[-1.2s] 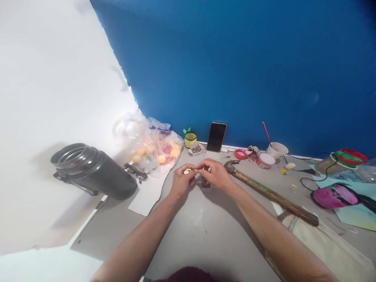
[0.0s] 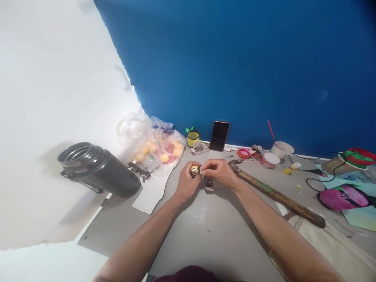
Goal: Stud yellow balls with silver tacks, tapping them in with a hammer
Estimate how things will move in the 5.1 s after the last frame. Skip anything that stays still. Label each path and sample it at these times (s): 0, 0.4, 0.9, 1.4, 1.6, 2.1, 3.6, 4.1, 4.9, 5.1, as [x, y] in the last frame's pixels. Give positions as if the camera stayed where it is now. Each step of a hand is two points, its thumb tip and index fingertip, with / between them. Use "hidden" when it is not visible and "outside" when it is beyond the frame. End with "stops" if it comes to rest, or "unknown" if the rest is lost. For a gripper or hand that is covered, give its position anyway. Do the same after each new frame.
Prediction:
claw hammer with wooden handle: [273, 193] [273, 193] [273, 193] [273, 193] [273, 193] [273, 193] [273, 193] [273, 193] [289, 186] [287, 185]
right hand: [200, 173]/[203, 172] [200, 174]/[203, 173] [200, 174]/[201, 175] [200, 176]/[201, 176] [200, 177]/[200, 176] [200, 177]/[202, 177] [197, 176]/[202, 177] [195, 173]/[199, 175] [242, 170]/[245, 168] unknown

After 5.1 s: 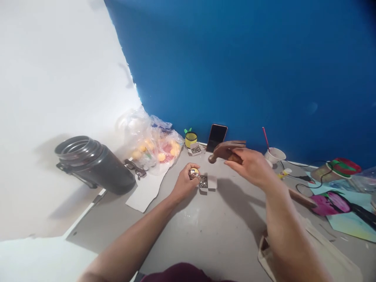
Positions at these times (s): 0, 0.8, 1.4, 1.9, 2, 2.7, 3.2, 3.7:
claw hammer with wooden handle: [278, 189] [269, 182] [263, 192] [259, 192] stops
left hand: [199, 180]/[200, 170] [201, 181]/[198, 170] [197, 180]/[197, 166] [193, 178]/[194, 168] [192, 176]/[193, 168] [200, 177]/[199, 166] [201, 175]/[196, 163] [199, 175]/[196, 167]

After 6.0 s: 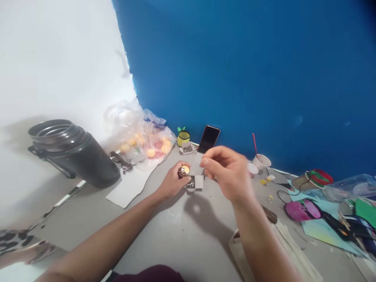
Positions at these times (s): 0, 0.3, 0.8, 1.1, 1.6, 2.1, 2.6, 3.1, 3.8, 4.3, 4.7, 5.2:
yellow ball studded with silver tacks: [184, 171] [184, 170] [185, 167] [184, 170] [186, 166] [186, 166] [184, 174] [183, 175] stops
left hand: [189, 180]/[190, 170] [190, 176]/[188, 166] [191, 173]/[189, 162] [193, 176]/[189, 165] [184, 169]/[190, 163] [188, 166]/[193, 163] [193, 180]/[187, 171] [187, 179]/[187, 176] [187, 181]/[186, 180] [183, 182]/[185, 180] [180, 180]/[183, 179] [189, 182]/[188, 178]
right hand: [202, 162]/[205, 164] [197, 169]/[197, 170] [201, 166]/[201, 168] [199, 169]/[199, 169] [200, 169]/[199, 169] [202, 167]/[201, 167] [198, 170]/[197, 171] [188, 177]/[189, 177] [186, 179]/[188, 180] [185, 180]/[186, 181] [185, 179]/[186, 182] [200, 173]/[199, 175]

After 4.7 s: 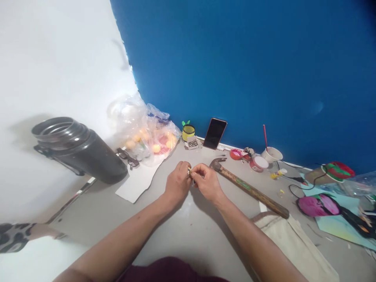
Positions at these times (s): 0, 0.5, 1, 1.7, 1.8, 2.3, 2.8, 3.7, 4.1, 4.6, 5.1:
yellow ball studded with silver tacks: [189, 172] [190, 171] [186, 167] [187, 170] [187, 171] [185, 166] [184, 166] [184, 166] [183, 164] [183, 164] [185, 167]
claw hammer with wooden handle: [247, 188] [247, 188] [266, 185] [243, 179] [241, 178] [259, 192] [248, 193] stops
left hand: [186, 174]/[189, 173] [195, 176]/[194, 172] [192, 173]/[190, 164] [191, 176]/[192, 169] [191, 176]/[192, 170] [191, 173]/[190, 163] [188, 171]/[189, 162] [188, 171]/[188, 162] [188, 170]/[187, 161] [189, 169]/[185, 162] [197, 172]/[189, 167]
right hand: [192, 174]/[192, 176] [207, 167]/[206, 169] [229, 169]/[229, 167] [210, 165]/[207, 165] [209, 166]/[207, 166] [223, 168]/[223, 165] [203, 176]/[202, 178] [199, 179]/[196, 180] [201, 178]/[196, 179] [197, 174]/[196, 173] [198, 172]/[195, 171]

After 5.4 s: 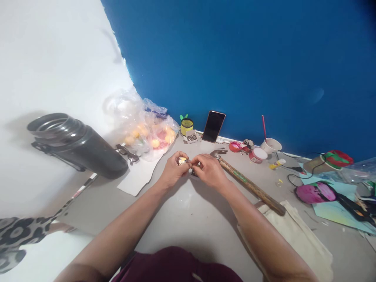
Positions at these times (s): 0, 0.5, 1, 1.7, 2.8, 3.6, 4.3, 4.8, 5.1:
left hand: [192, 165]/[186, 160] [192, 164]/[187, 159] [193, 167]/[190, 161] [191, 167]/[188, 167] [189, 168]/[187, 168] [185, 168]/[184, 169] [186, 165]/[185, 167] [191, 167]/[188, 168] [195, 169]/[191, 165]
right hand: [193, 166]/[191, 167] [191, 164]/[194, 165] [192, 166]/[194, 166] [189, 166]/[192, 168] [187, 167]/[190, 171] [186, 168]/[188, 173] [186, 165]/[188, 170] [185, 164]/[193, 165] [196, 155]/[199, 160]

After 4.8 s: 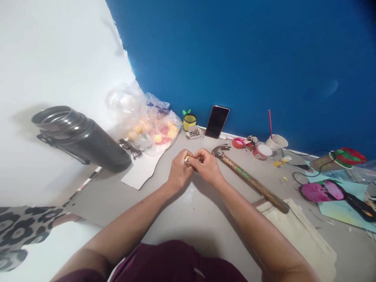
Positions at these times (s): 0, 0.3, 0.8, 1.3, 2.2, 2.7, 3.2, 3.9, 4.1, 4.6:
yellow ball studded with silver tacks: [187, 161] [189, 160] [187, 154] [188, 151] [187, 153] [185, 152] [186, 155] [186, 156] [188, 158] [190, 161]
left hand: [193, 163]/[191, 163] [197, 164]/[193, 161] [197, 161]/[191, 148] [188, 148]/[191, 146] [187, 148]/[192, 147] [195, 155]/[190, 152] [193, 161]/[192, 152] [192, 162]/[192, 151] [195, 164]/[194, 156] [196, 163]/[193, 162]
right hand: [188, 159]/[195, 160] [198, 150]/[202, 155] [225, 159]/[227, 157] [200, 164]/[201, 165] [200, 167]/[199, 169] [199, 167]/[199, 168] [199, 169]/[197, 170] [200, 157]/[201, 157] [199, 158]/[199, 158] [194, 161]/[196, 161]

